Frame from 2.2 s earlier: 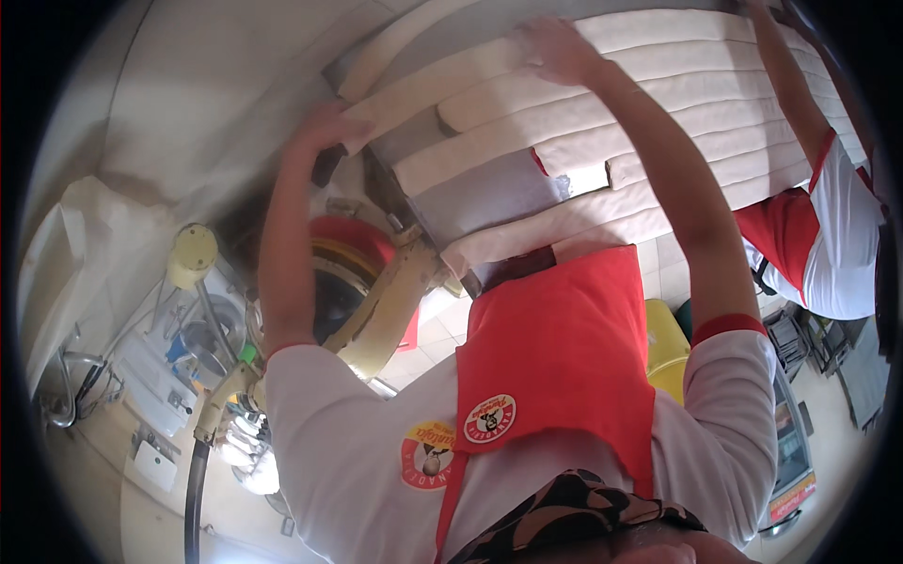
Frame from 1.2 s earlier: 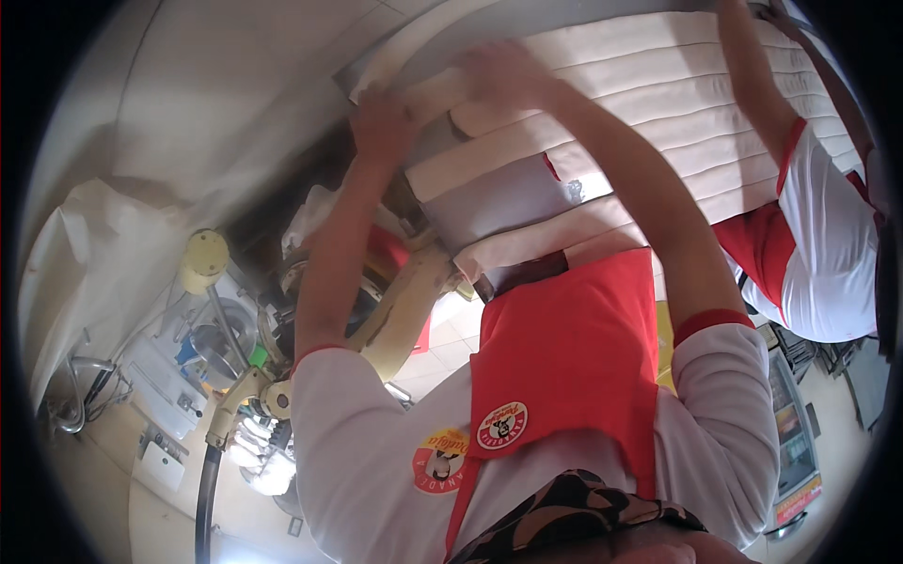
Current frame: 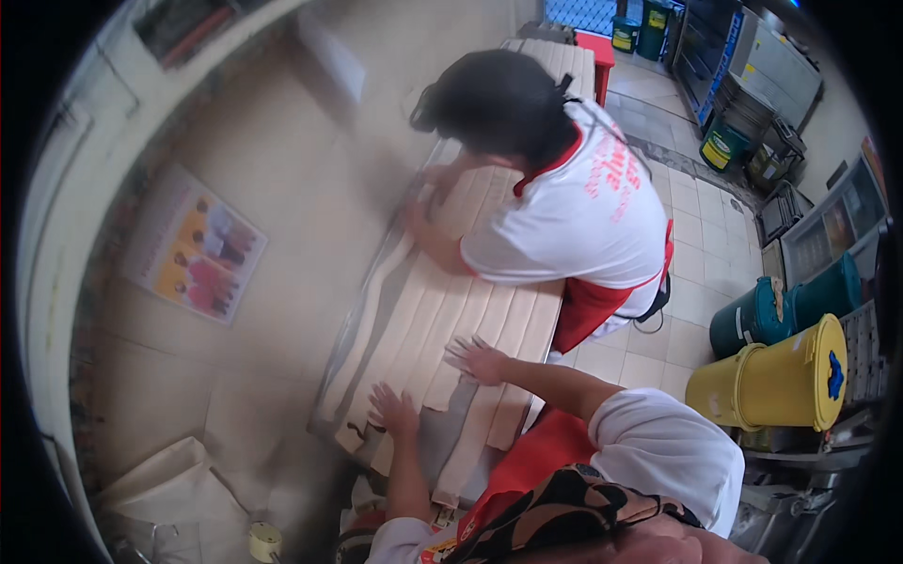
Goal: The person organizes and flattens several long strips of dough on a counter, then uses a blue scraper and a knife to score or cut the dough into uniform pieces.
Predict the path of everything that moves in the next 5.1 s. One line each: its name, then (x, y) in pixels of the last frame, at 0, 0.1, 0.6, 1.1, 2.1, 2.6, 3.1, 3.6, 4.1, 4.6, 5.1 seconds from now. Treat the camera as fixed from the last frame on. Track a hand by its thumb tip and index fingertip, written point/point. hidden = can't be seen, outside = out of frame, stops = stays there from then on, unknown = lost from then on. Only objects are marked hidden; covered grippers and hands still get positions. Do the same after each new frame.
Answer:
long dough strip: (372, 289) (372, 289) (372, 289) (372, 289) (372, 289) (372, 289) (372, 289) (372, 289) (502, 64) stops
left hand: (406, 394)/(382, 384) (400, 390)/(377, 381) (600, 373)/(595, 361) (708, 282)/(708, 275) (618, 145)/(614, 147) (582, 131)/(579, 133) (553, 94)/(538, 90) (552, 95)/(537, 89) (509, 58)/(499, 59) (511, 51)/(507, 56) (514, 50)/(508, 51)
right hand: (461, 379)/(447, 355) (484, 376)/(471, 350) (683, 403)/(687, 403) (720, 365)/(717, 368) (722, 270)/(724, 275) (653, 121)/(652, 122) (649, 116)/(650, 117) (591, 49)/(588, 46) (517, 47)/(506, 43) stops

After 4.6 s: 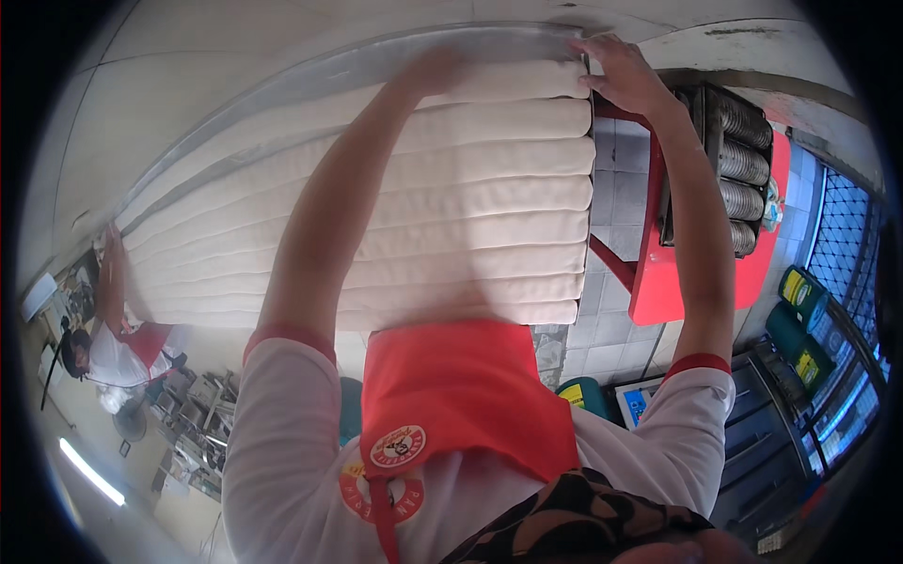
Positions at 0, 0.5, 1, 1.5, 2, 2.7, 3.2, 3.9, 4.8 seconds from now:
long dough strip: (346, 107) (359, 101) (330, 103) (338, 97) (326, 109) (310, 113) (317, 112) (326, 106) (356, 102)
left hand: (479, 73)/(470, 68) (499, 79)/(505, 61) (441, 86)/(443, 67) (415, 76)/(409, 59) (413, 93)/(406, 74) (429, 92)/(425, 72) (407, 93)/(399, 74) (331, 113)/(326, 98) (344, 146)/(329, 113)
right hand: (581, 84)/(569, 43) (548, 97)/(548, 55) (527, 110)/(557, 68) (506, 110)/(532, 66) (505, 103)/(526, 63) (483, 109)/(502, 65) (434, 117)/(441, 69) (385, 131)/(401, 81) (375, 137)/(367, 98)

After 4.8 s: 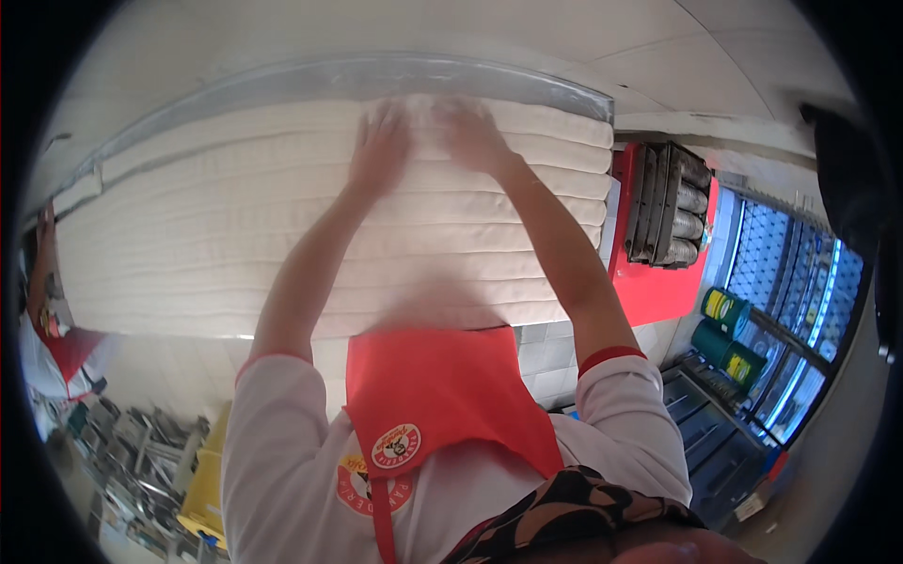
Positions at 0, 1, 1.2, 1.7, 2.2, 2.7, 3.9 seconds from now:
long dough strip: (395, 113) (291, 115) (291, 115) (277, 113) (307, 104) (325, 107) (280, 111)
left hand: (416, 145)/(414, 110) (386, 271)/(374, 238) (302, 248)/(286, 223) (226, 131)/(219, 107) (314, 104)/(299, 78) (343, 112)/(323, 100) (251, 132)/(255, 113)
right hand: (438, 146)/(439, 109) (570, 137)/(590, 114) (532, 128)/(555, 106) (364, 155)/(376, 112) (402, 139)/(431, 100) (395, 138)/(415, 102) (290, 143)/(317, 101)

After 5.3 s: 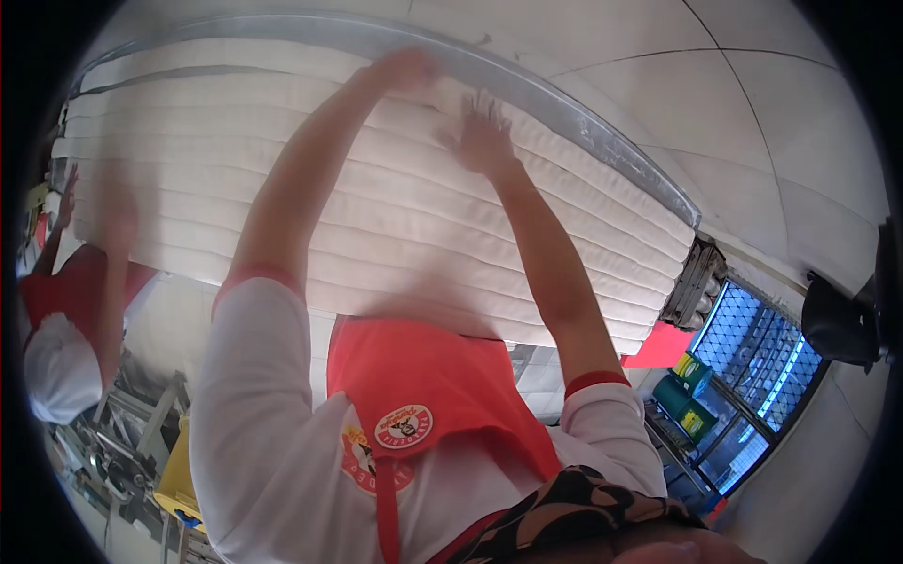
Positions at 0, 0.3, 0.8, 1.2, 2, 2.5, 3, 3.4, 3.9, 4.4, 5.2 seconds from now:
long dough strip: (409, 82) (399, 79) (460, 104) (487, 116) (333, 49) (333, 49) (333, 49) (333, 49) (341, 61) (332, 68) (331, 75)
left hand: (435, 83)/(438, 74) (428, 85)/(438, 71) (523, 138)/(528, 111) (542, 162)/(548, 129) (419, 207)/(410, 168) (360, 231)/(360, 192) (309, 241)/(308, 204) (305, 241)/(307, 205) (225, 60)/(227, 43) (235, 61)/(252, 42) (189, 73)/(202, 53)
right hand: (437, 136)/(470, 94) (409, 133)/(429, 89) (538, 155)/(564, 133) (582, 177)/(604, 157) (577, 178)/(597, 158) (443, 220)/(478, 199) (405, 104)/(437, 70) (373, 101)/(420, 70) (353, 100)/(397, 69) (325, 87)/(367, 60) (256, 87)/(294, 52)

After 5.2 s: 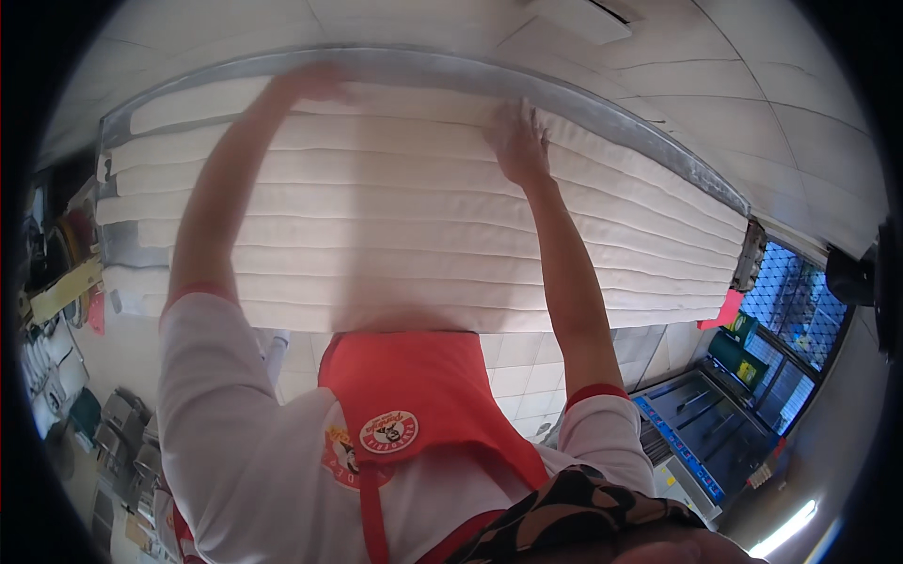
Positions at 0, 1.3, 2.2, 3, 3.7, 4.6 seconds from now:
long dough strip: (451, 107) (421, 100) (523, 120) (502, 122) (379, 96) (401, 94)
left hand: (361, 107)/(360, 83) (345, 82)/(346, 77) (524, 125)/(524, 104) (537, 210)/(548, 178) (262, 124)/(254, 96) (254, 97)/(258, 81)
right hand: (478, 137)/(506, 105) (345, 140)/(361, 91) (537, 154)/(561, 127) (603, 158)/(621, 142) (369, 118)/(390, 83) (306, 113)/(321, 77)

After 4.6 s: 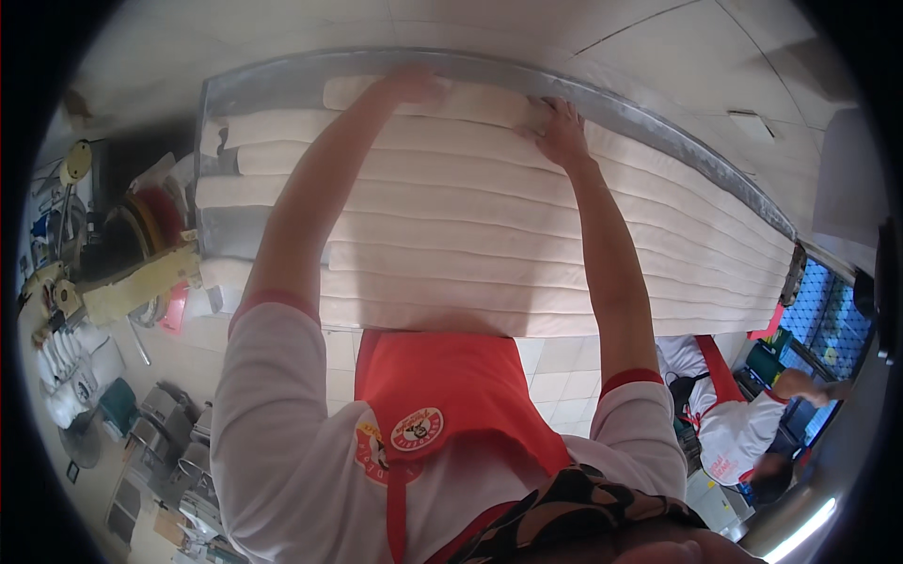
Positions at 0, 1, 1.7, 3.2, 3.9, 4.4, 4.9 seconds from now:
long dough strip: (536, 114) (557, 134) (598, 151) (485, 108) (466, 105) (476, 106) (525, 123)
left hand: (447, 96)/(445, 79) (492, 129)/(494, 95) (575, 173)/(593, 141) (372, 106)/(374, 69) (351, 109)/(353, 74) (343, 95)/(348, 76) (382, 124)/(389, 97)
right hand: (517, 129)/(531, 98) (543, 142)/(560, 115) (596, 164)/(614, 137) (387, 110)/(404, 72) (370, 110)/(375, 77) (336, 131)/(362, 82) (392, 121)/(431, 87)

